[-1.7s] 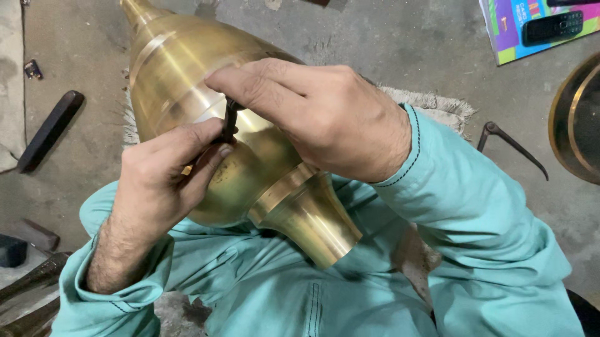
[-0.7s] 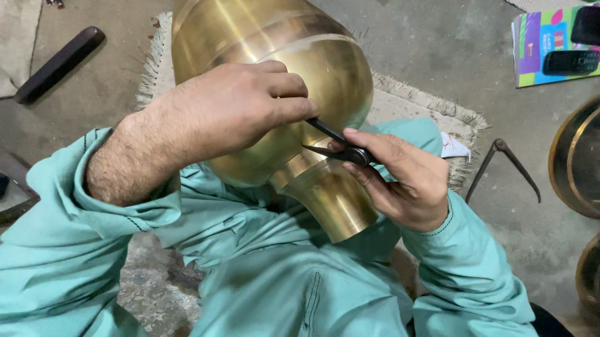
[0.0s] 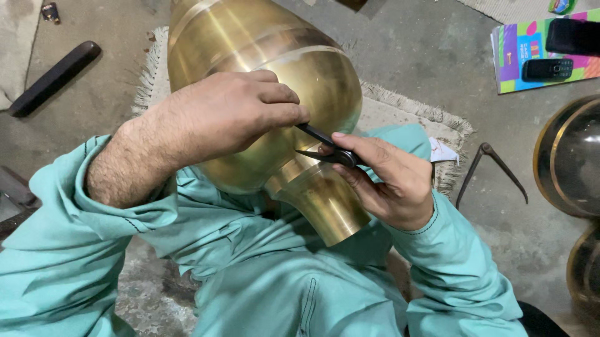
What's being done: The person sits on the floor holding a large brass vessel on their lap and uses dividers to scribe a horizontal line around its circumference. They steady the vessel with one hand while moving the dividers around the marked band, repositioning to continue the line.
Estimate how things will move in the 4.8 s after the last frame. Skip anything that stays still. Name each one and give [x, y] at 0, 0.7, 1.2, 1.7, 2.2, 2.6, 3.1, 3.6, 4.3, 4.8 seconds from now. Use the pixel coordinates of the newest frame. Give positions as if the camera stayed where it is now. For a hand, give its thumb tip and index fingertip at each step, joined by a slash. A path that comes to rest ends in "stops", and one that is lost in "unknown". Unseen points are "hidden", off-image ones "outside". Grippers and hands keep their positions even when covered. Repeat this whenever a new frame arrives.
large brass vessel: [266, 103] [265, 100] [263, 97] [278, 93] [280, 91] [280, 92] [277, 95] [264, 96] [207, 89] [197, 91]
black straight-legged dividers: [329, 150] [326, 129] [297, 66] [302, 68] [302, 69] [302, 69] [301, 69] [279, 88] [239, 104] [222, 64]
left hand: [264, 129]/[302, 114] [270, 121]/[296, 105] [277, 106]/[278, 82] [278, 107]/[281, 82] [278, 105]/[282, 83] [279, 105]/[282, 82] [277, 106]/[282, 83] [256, 112]/[264, 90] [248, 107]/[269, 82] [180, 10]/outside
right hand: [335, 164]/[337, 132] [338, 149]/[331, 107] [340, 63]/[291, 2] [344, 69]/[309, 15] [343, 71]/[313, 12] [343, 73]/[309, 8] [343, 72]/[304, 10] [313, 100]/[265, 34] [252, 140]/[228, 111] [215, 45]/[229, 51]

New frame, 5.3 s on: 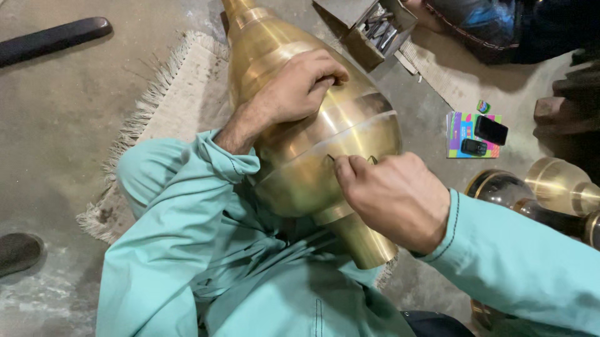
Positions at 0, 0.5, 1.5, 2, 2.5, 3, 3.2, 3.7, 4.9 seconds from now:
large brass vessel: [314, 131] [326, 132] [356, 136] [357, 132] [352, 132] [355, 137] [353, 136] [352, 135] [341, 130]
black straight-legged dividers: [349, 161] [392, 186] [409, 186] [401, 142] hidden hidden hidden [408, 174] [389, 185]
left hand: [336, 80]/[346, 74] [381, 176]/[389, 171] [373, 169]/[398, 163] [373, 160]/[389, 143] [373, 162]/[373, 143] [386, 154]/[382, 141] [394, 151]/[387, 146] [388, 174]/[398, 161] [372, 173]/[388, 166]
right hand: [362, 188]/[346, 161] [401, 218]/[377, 193] [397, 204]/[417, 165] [415, 123]/[417, 109] [362, 147]/[359, 126] [387, 145]/[385, 133] [402, 134]/[405, 121] [427, 185]/[423, 166] [392, 223]/[396, 205]

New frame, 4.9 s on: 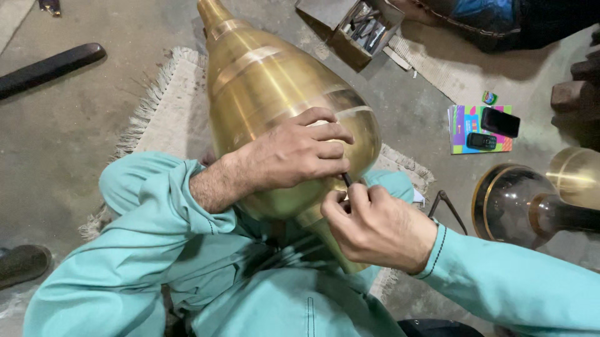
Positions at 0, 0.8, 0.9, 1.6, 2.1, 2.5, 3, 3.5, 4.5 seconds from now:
large brass vessel: [292, 129] [287, 129] [290, 129] [316, 120] [327, 119] [305, 131] [341, 140] [336, 156] [354, 157]
black straight-legged dividers: [347, 183] [345, 111] [357, 114] [409, 94] [414, 123] [391, 131] [457, 142] [386, 157] [389, 154]
left hand: [328, 171]/[345, 163] [257, 74]/[267, 53] [261, 82]/[267, 62] [232, 50]/[238, 48] [256, 73]/[281, 79] [223, 104]/[245, 104] [333, 127]/[340, 101] [354, 173]/[371, 151] [360, 170]/[374, 148]
right hand: [353, 222]/[354, 203] [322, 107]/[358, 89] [345, 108]/[380, 105] [423, 82]/[406, 84] [412, 113]/[401, 114] [389, 123]/[379, 120] [465, 152]/[471, 141] [401, 161]/[408, 150] [420, 154]/[413, 140]

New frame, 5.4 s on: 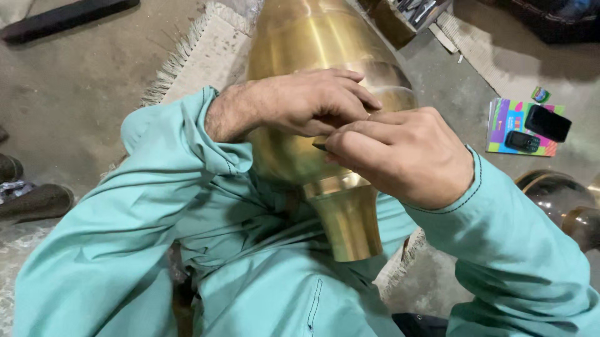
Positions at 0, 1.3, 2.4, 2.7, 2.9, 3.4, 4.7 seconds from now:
large brass vessel: [330, 105] [344, 123] [350, 115] [367, 115] [375, 113] [360, 108] [316, 96]
black straight-legged dividers: [326, 146] [392, 178] [397, 139] [431, 113] [424, 113] [415, 143] [320, 137]
left hand: [341, 143]/[361, 132] [370, 148]/[388, 147] [366, 140]/[395, 131] [380, 130]/[394, 114] [379, 129]/[393, 112] [366, 130]/[380, 121] [341, 132]/[361, 124]
right hand: [347, 161]/[339, 149] [413, 216]/[402, 201] [429, 169]/[416, 150] [459, 110]/[469, 92] [455, 117]/[457, 104] [417, 164]/[421, 135] [320, 147]/[330, 132]

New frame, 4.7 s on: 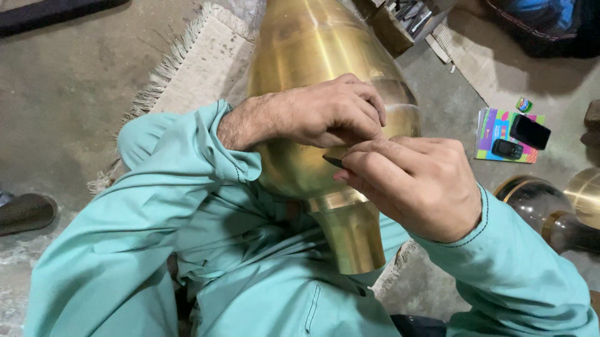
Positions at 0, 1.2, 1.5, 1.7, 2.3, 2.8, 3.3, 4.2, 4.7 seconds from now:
large brass vessel: [330, 117] [376, 124] [393, 132] [401, 136] [405, 138] [395, 140] [380, 149] [369, 127] [331, 110]
black straight-legged dividers: [337, 162] [426, 132] [449, 124] [451, 128] [449, 131] [424, 204] [417, 210] [400, 166] [389, 136]
left hand: [354, 153]/[375, 147] [394, 149]/[411, 137] [400, 148]/[415, 126] [403, 149]/[419, 127] [400, 151]/[414, 129] [376, 178]/[417, 171] [378, 180]/[411, 178] [374, 146]/[411, 129] [369, 83]/[389, 67]
right hand: [343, 176]/[356, 165] [456, 158]/[436, 135] [480, 136]/[502, 109] [477, 135]/[497, 114] [480, 142]/[503, 121] [424, 216]/[446, 196] [414, 219]/[442, 211] [375, 161]/[420, 61] [405, 151]/[404, 126]

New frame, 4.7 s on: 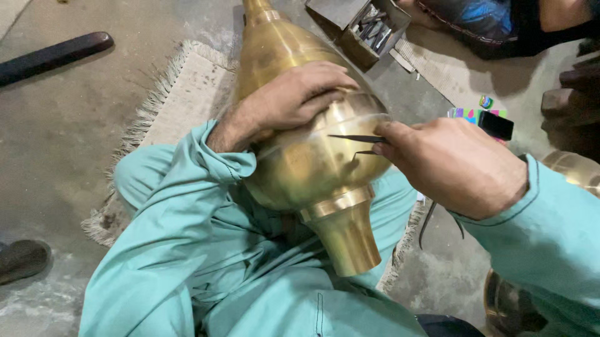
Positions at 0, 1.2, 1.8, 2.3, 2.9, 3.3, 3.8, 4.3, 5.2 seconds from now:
large brass vessel: [314, 126] [309, 129] [333, 133] [340, 136] [347, 124] [361, 119] [352, 133] [355, 136] [344, 134]
black straight-legged dividers: [366, 143] [366, 182] [391, 175] [390, 188] [371, 142] [370, 146] [369, 150] [398, 159] hidden
left hand: [343, 100]/[358, 86] [360, 163]/[374, 155] [356, 165]/[383, 161] [345, 165]/[376, 162] [362, 155]/[368, 136] [361, 155]/[355, 139] [365, 158]/[360, 150] [388, 173]/[386, 152] [358, 174]/[371, 163]
right hand: [381, 154]/[377, 134] [376, 214]/[345, 187] [412, 211]/[410, 192] [382, 204]/[399, 175] [381, 117]/[386, 102] [343, 167]/[336, 146] [385, 130]/[386, 113] [420, 172]/[423, 161] [377, 228]/[372, 201]

